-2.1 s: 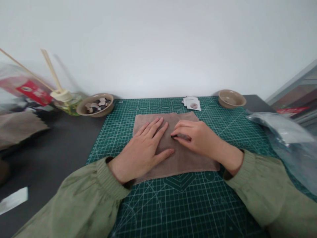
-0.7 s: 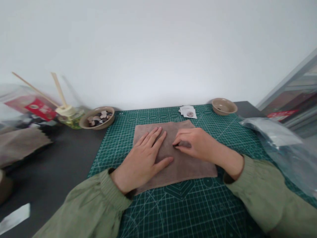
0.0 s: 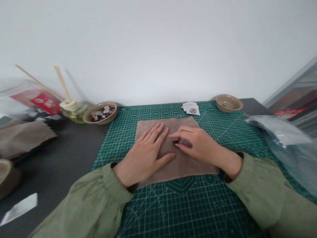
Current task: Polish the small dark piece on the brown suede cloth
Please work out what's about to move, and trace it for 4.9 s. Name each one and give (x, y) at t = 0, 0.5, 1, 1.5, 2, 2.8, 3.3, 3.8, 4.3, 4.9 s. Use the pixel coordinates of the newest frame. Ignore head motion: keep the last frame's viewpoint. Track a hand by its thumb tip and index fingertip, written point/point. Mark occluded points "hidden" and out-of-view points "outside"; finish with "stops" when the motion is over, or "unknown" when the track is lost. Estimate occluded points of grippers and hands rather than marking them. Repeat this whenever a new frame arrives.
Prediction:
right hand: (177, 144)/(170, 142) (178, 143)/(171, 143) (178, 145)/(177, 144) (180, 144)/(177, 144) (179, 143)/(176, 144) (178, 143)/(175, 143) (178, 144)/(175, 144) (179, 145)/(176, 145) (181, 143)/(175, 145) (179, 145)/(173, 141)

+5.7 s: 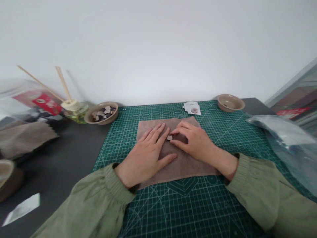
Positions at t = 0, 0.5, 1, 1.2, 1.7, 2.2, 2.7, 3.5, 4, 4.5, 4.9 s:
small dark piece: (170, 138) (175, 141) (175, 141) (179, 142) (178, 143) (173, 144) (173, 143) (174, 143) (176, 141) (177, 140) (179, 140)
right hand: (172, 141)/(172, 137) (179, 141)/(173, 141) (179, 142)/(174, 142) (178, 143)/(174, 142) (178, 144)/(173, 144) (176, 146)/(167, 143) (179, 143)/(173, 143) (179, 144)/(174, 143) (179, 141)/(175, 140) stops

